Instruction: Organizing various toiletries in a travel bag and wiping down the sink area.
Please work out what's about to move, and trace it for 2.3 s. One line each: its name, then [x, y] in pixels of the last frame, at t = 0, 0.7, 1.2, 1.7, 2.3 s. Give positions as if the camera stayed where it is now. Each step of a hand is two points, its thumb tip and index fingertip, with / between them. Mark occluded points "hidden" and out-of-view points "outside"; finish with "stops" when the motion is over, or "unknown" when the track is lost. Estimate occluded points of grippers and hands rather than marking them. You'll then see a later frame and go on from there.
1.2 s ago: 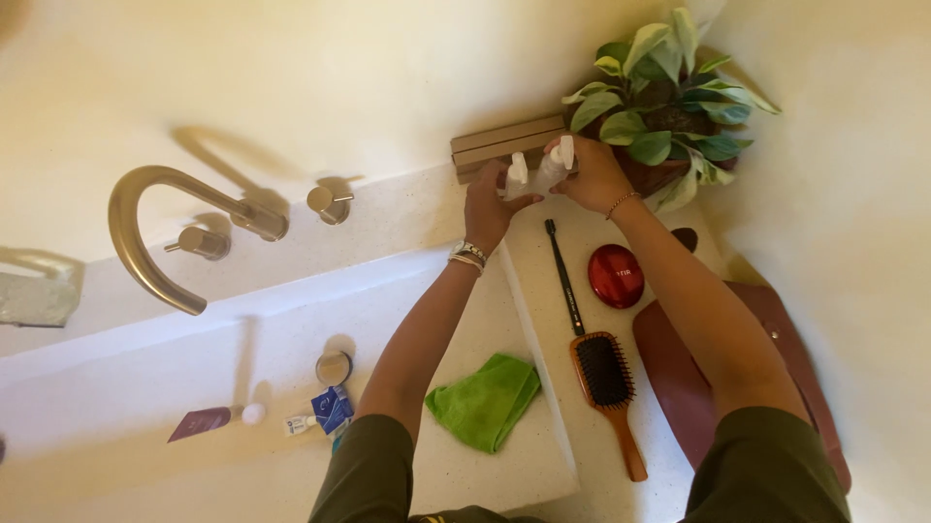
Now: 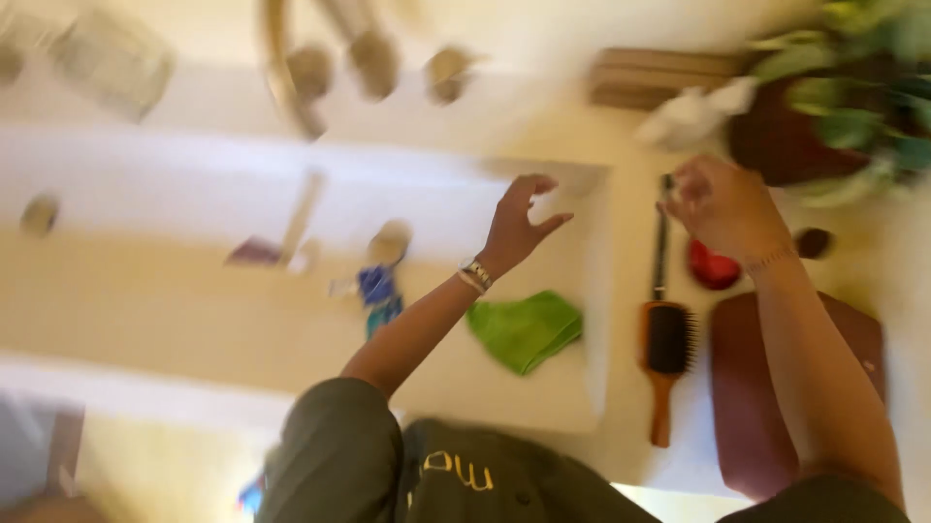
blue and teal sachets: [380, 295] [387, 318] [384, 312] [402, 316] [503, 138]
left hand: [569, 217]/[552, 185] [365, 309]/[353, 300] [379, 303]/[363, 293] [396, 298]/[390, 305] [482, 154]/[469, 128]
right hand: [662, 207]/[679, 179] [394, 317]/[413, 307] [390, 329]/[410, 304] [409, 329]/[416, 303] [525, 137]/[531, 120]

